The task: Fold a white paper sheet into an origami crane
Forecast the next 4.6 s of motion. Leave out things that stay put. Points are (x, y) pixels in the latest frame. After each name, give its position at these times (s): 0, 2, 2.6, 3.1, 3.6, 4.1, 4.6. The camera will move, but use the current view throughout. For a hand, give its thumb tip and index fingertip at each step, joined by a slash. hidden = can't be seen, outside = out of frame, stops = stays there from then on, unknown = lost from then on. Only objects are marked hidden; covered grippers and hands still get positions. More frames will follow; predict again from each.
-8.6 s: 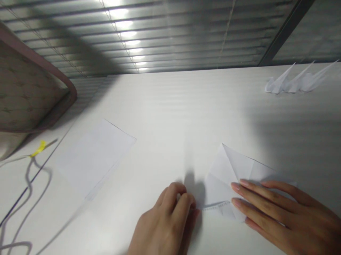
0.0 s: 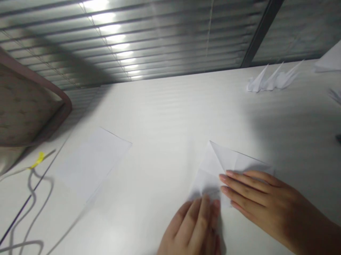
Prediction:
creased white origami paper: (226, 178) (225, 180) (226, 177) (226, 172) (225, 165) (213, 162) (210, 169)
left hand: (211, 228)/(215, 206) (170, 245)/(169, 214) unknown
right hand: (235, 202)/(221, 192) (237, 203)/(222, 196) (237, 201)/(221, 193) (237, 192)/(222, 183) (250, 179)/(241, 164) (254, 179)/(243, 180) (252, 176)/(242, 177)

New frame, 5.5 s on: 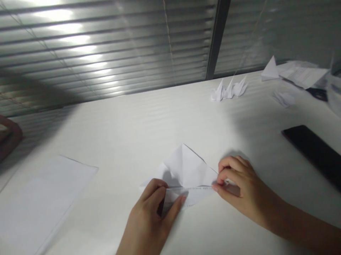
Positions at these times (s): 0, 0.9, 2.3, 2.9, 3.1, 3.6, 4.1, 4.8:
left hand: (182, 196)/(173, 205) (179, 193)/(170, 205) (194, 224)/(204, 199) (202, 227)/(207, 198) stops
right hand: (217, 181)/(220, 187) (219, 182)/(222, 188) (217, 181)/(220, 187) (218, 180)/(225, 187) (221, 179)/(227, 184) (221, 180)/(227, 184) (227, 173)/(227, 177) (216, 182)/(221, 180)

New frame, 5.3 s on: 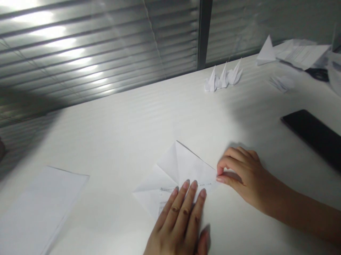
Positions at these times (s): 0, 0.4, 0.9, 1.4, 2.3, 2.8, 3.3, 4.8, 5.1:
right hand: (219, 174)/(221, 178) (222, 167)/(222, 174) (220, 173)/(221, 176) (226, 186)/(206, 177) (224, 174)/(211, 167) (223, 174)/(211, 163) (230, 173)/(214, 163) (220, 175)/(211, 158) (210, 180)/(202, 160)

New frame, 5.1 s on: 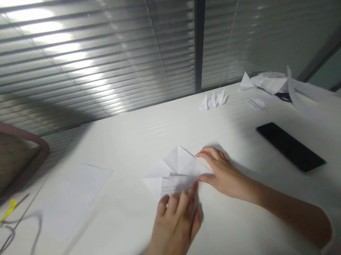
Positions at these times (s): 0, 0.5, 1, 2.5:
creased white origami paper: (177, 174) (178, 175) (177, 175) (191, 178)
left hand: (196, 205)/(198, 184) (201, 208)/(196, 184) (198, 211)/(196, 187) (176, 201)/(183, 181)
right hand: (203, 175)/(196, 158) (204, 175)/(197, 157) (203, 175)/(194, 158) (212, 213)/(195, 196)

